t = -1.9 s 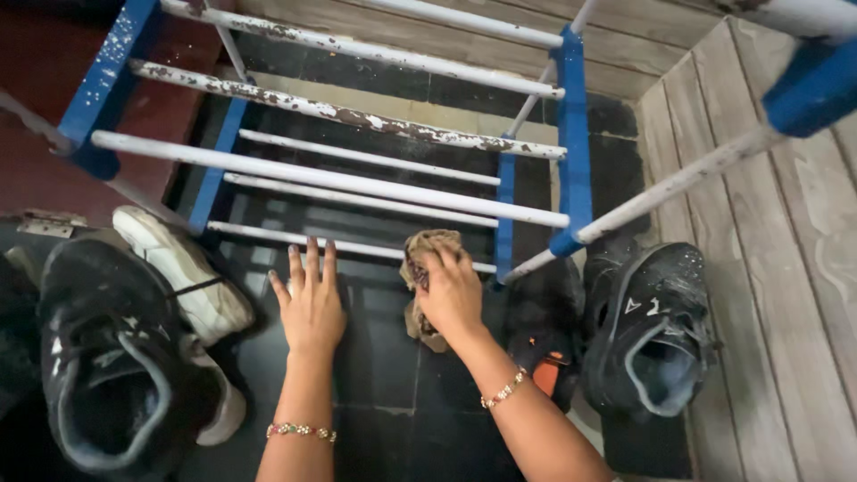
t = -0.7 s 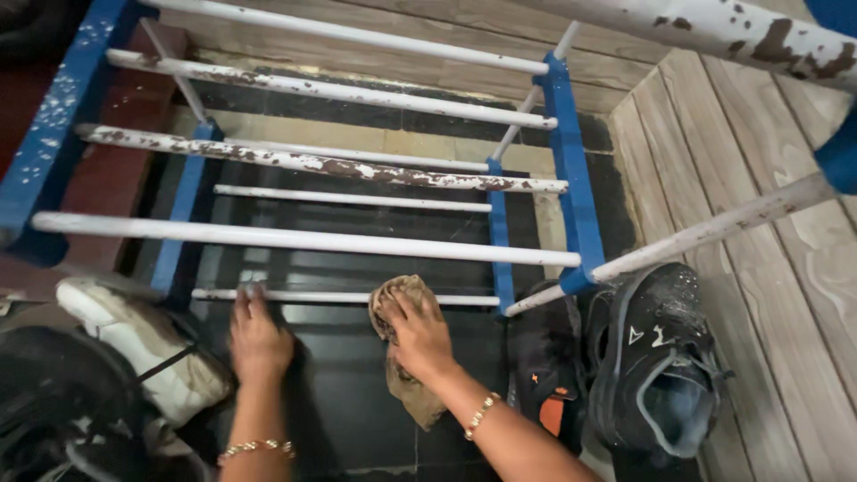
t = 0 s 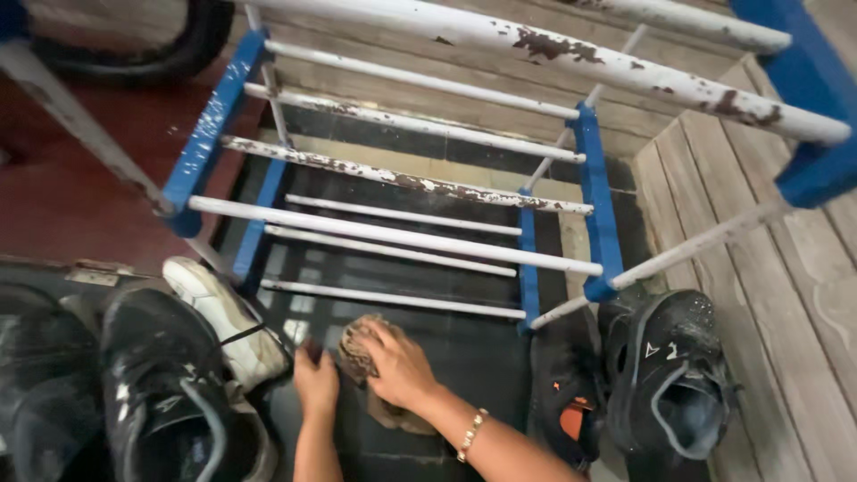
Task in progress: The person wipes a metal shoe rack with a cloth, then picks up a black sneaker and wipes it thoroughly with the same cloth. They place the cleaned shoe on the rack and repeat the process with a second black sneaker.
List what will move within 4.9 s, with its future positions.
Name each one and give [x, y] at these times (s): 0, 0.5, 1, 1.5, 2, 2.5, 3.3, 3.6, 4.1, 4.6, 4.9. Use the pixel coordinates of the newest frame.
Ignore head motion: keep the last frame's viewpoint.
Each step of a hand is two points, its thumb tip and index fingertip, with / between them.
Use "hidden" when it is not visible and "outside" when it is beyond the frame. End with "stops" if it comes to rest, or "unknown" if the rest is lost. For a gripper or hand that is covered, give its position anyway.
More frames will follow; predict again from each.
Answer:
tan cloth: [368, 361] [349, 400] [361, 397] stops
left hand: [325, 348]/[309, 332] [309, 356]/[290, 330] [330, 330]/[322, 322] [328, 317]/[311, 298] [317, 306]/[291, 290] [309, 328]/[258, 319] [270, 296]/[251, 275] [266, 288]/[252, 277] [264, 288]/[257, 275] [267, 292]/[256, 276] [274, 292]/[260, 280]
right hand: [373, 374]/[358, 331] [333, 384]/[318, 343] [354, 337]/[346, 313] [370, 303]/[361, 282] [331, 315]/[322, 292] [324, 295]/[313, 270] [320, 280]/[313, 268] [323, 281]/[315, 270] [323, 281]/[313, 269] [319, 283]/[311, 271] [304, 283]/[293, 271]

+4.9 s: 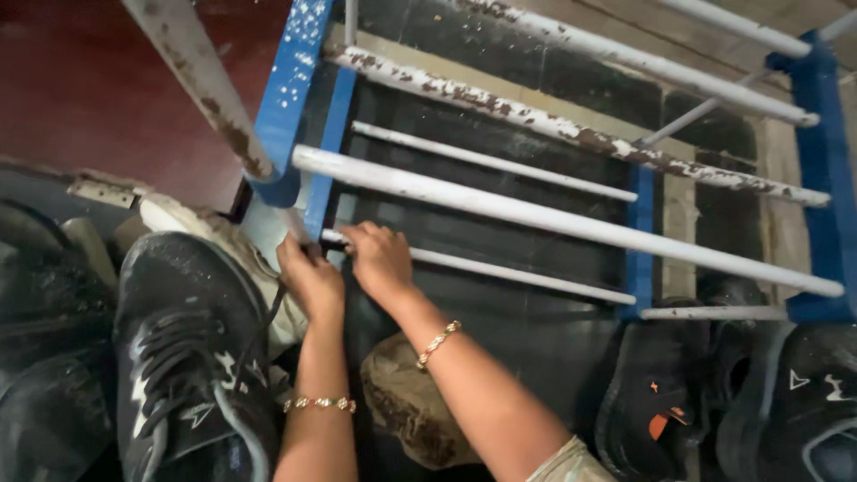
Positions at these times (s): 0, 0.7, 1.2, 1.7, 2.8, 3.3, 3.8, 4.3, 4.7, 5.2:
left hand: [313, 247]/[299, 230] [310, 248]/[290, 227] [318, 261]/[289, 231] [316, 255]/[291, 223] [339, 251]/[286, 229] [452, 286]/[411, 263] [518, 266]/[499, 255] [527, 242]/[522, 235] [529, 244]/[519, 238] [549, 250]/[545, 242]
right hand: [352, 246]/[341, 229] [344, 240]/[337, 227] [346, 253]/[338, 242] [334, 244]/[333, 232] [346, 245]/[340, 214] [475, 275]/[473, 262] [586, 276]/[609, 255] [593, 288]/[605, 264] [595, 286]/[603, 262] [576, 289]/[601, 261]

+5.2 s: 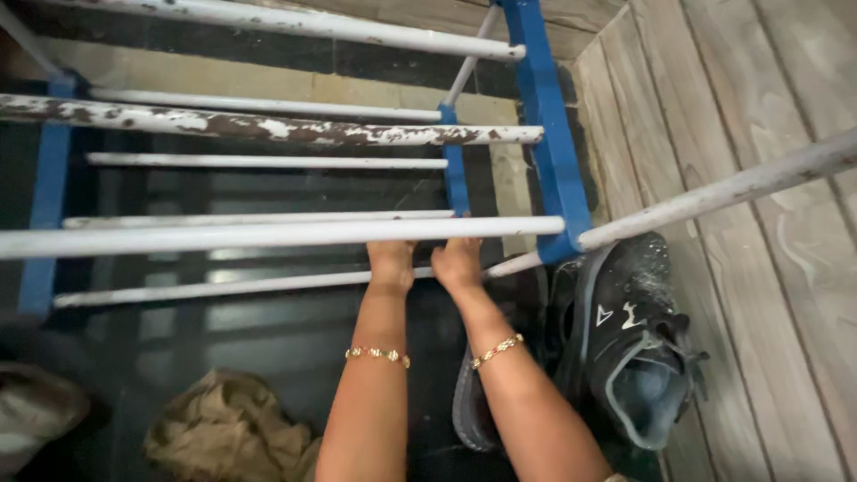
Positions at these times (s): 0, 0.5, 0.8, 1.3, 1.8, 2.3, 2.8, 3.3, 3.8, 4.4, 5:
tan cloth: [230, 431] [230, 431] [246, 432] outside hidden hidden outside outside outside outside outside
left hand: [401, 216]/[397, 209] [225, 351]/[200, 319] [204, 360]/[183, 341] [38, 412]/[8, 398] outside outside outside outside outside outside outside
right hand: [443, 247]/[461, 213] [263, 338]/[268, 324] [226, 381]/[230, 358] [173, 375]/[166, 331] outside outside outside outside outside outside outside

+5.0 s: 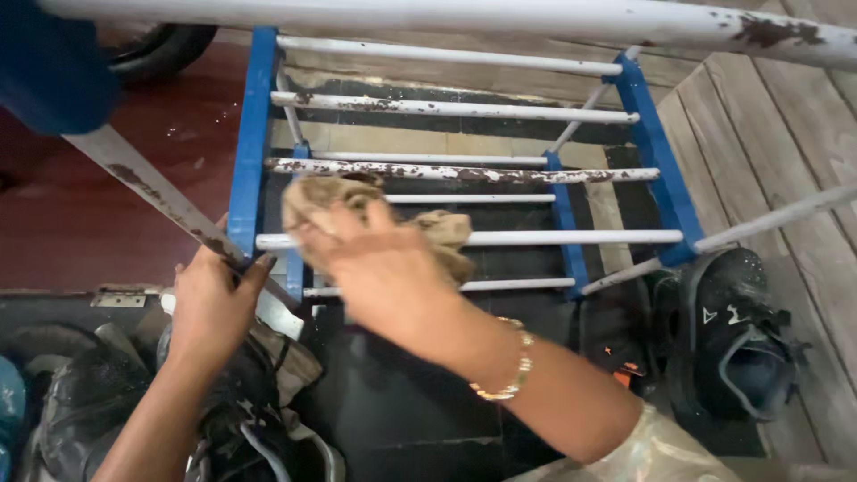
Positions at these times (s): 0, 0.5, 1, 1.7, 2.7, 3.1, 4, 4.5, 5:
tan cloth: [355, 214] [522, 213] [840, 281] [676, 26] [581, 117] [694, 130] [668, 115] [682, 139] [849, 267]
left hand: [266, 263]/[241, 218] [304, 314]/[261, 335] [593, 237]/[586, 177] [636, 165]/[635, 124] [625, 163]/[599, 122] [622, 159]/[597, 123] [622, 155]/[619, 119] [613, 159]/[610, 124] [600, 241]/[630, 206]
right hand: [356, 268]/[310, 227] [529, 261]/[495, 221] outside/[835, 222] [679, 72]/[675, 29] [626, 111]/[621, 76] [668, 95]/[669, 64] [691, 140]/[671, 101] [702, 168]/[682, 119] outside/[837, 234]

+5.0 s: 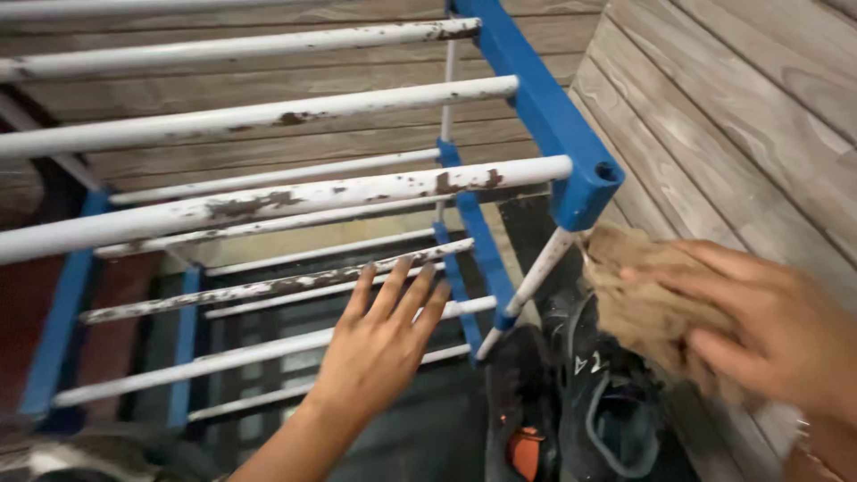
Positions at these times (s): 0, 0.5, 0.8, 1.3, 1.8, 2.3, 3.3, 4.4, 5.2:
tan cloth: [649, 305] [321, 346] [321, 320] [209, 349] [454, 326] [369, 344] [415, 360] [408, 378] [287, 405]
left hand: [417, 327]/[436, 288] [213, 396]/[200, 339] [181, 403]/[170, 345] [166, 414]/[148, 358] [158, 409]/[146, 348] [298, 391]/[316, 320] [325, 415]/[321, 362] [312, 439]/[304, 393] [271, 449]/[253, 415]
right hand: [694, 323]/[629, 274] [327, 356]/[319, 314] [300, 375]/[308, 312] [209, 403]/[194, 350] [443, 337]/[459, 287] [377, 381]/[363, 319] [415, 366]/[426, 335] [424, 380]/[426, 338] [284, 430]/[272, 402]

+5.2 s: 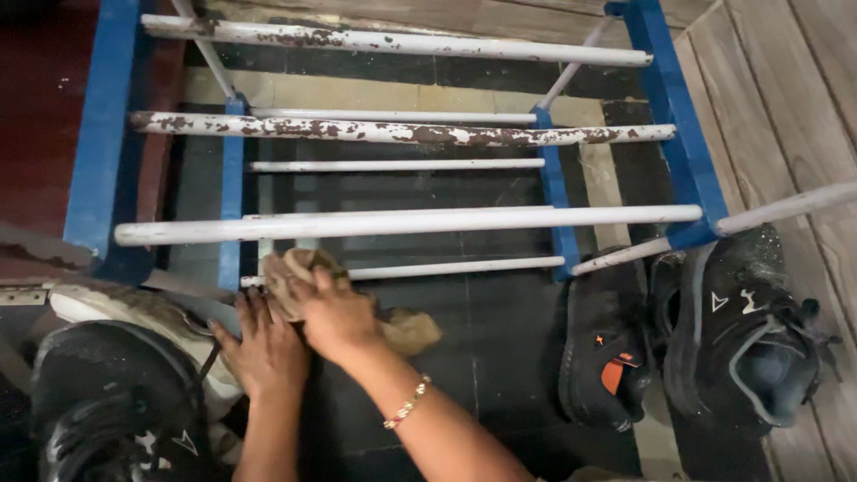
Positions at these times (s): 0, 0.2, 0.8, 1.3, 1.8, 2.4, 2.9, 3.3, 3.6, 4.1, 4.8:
tan cloth: [315, 288] [356, 290] [454, 284] [380, 308] [329, 408] outside outside outside outside outside outside
black sneaker with grey lining: [118, 408] [118, 408] [118, 408] [118, 408] [118, 408] [118, 408] [118, 408] [118, 408] [118, 408] [122, 413] [86, 436]
left hand: [286, 327]/[266, 288] [283, 326]/[263, 286] [341, 302]/[334, 269] [344, 273]/[352, 280] [282, 369]/[275, 326] outside outside outside outside outside outside
right hand: [312, 315]/[296, 282] [375, 314]/[364, 272] [463, 302]/[474, 260] [421, 339]/[421, 308] [278, 389]/[208, 335] outside outside outside outside/[326, 430] outside/[181, 421] outside/[185, 463]

